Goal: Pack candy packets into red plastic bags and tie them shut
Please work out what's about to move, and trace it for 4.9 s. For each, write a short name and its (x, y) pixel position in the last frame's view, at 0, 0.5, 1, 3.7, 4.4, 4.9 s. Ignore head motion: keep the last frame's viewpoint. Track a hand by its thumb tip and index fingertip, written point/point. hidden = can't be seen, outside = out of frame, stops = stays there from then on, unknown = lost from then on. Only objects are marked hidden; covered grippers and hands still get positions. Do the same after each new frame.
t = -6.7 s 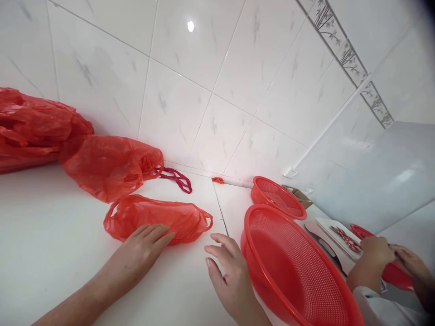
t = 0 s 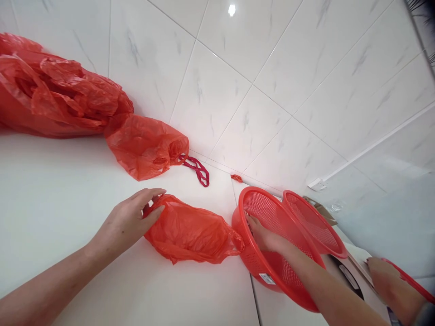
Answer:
red plastic bag: (192, 232) (193, 233) (192, 237) stops
handful of red candy packets: hidden hidden (252, 220) (171, 227) stops
left hand: (161, 207)/(163, 196) (162, 207)/(164, 197) (162, 205)/(165, 194) (162, 210)/(171, 204) stops

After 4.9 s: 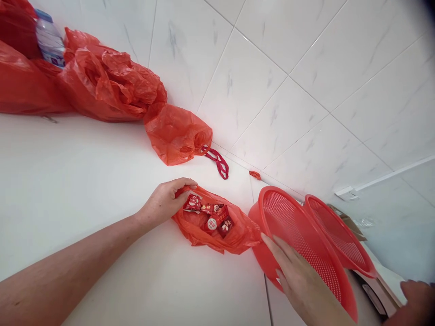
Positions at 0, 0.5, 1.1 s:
red plastic colander with sticker: (302, 254) (315, 262) (332, 273)
left hand: (190, 192)/(196, 188) (186, 189)/(193, 184) (183, 188)/(190, 170)

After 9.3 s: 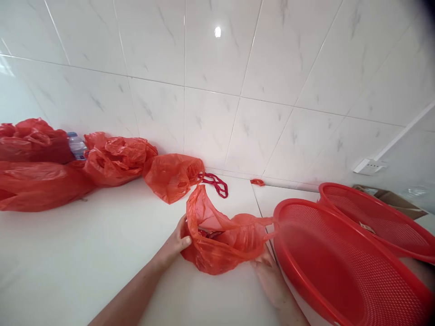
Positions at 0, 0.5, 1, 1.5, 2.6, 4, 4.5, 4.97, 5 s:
red plastic bag: (221, 237) (218, 231) (221, 237) (219, 261) (215, 270) (225, 255) (47, 249) hidden hidden
left hand: (194, 235)/(199, 214) (184, 222)/(173, 227) (189, 207)/(192, 204) (210, 218)/(209, 225) (212, 233)/(213, 240) (221, 285)/(212, 230) outside/(7, 259) unknown

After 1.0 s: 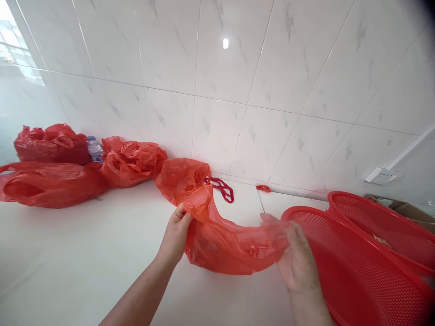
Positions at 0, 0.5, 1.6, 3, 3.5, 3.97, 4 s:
red plastic bag: (228, 240) (226, 264) (221, 274) (230, 260) (71, 242) hidden hidden
left hand: (198, 209)/(200, 207) (218, 221)/(217, 228) (220, 235)/(220, 243) (227, 288)/(218, 233) (26, 269)/(38, 249) outside outside
right hand: (289, 225)/(285, 230) (238, 229)/(236, 209) (235, 247)/(226, 231) (241, 238)/(240, 236) unknown

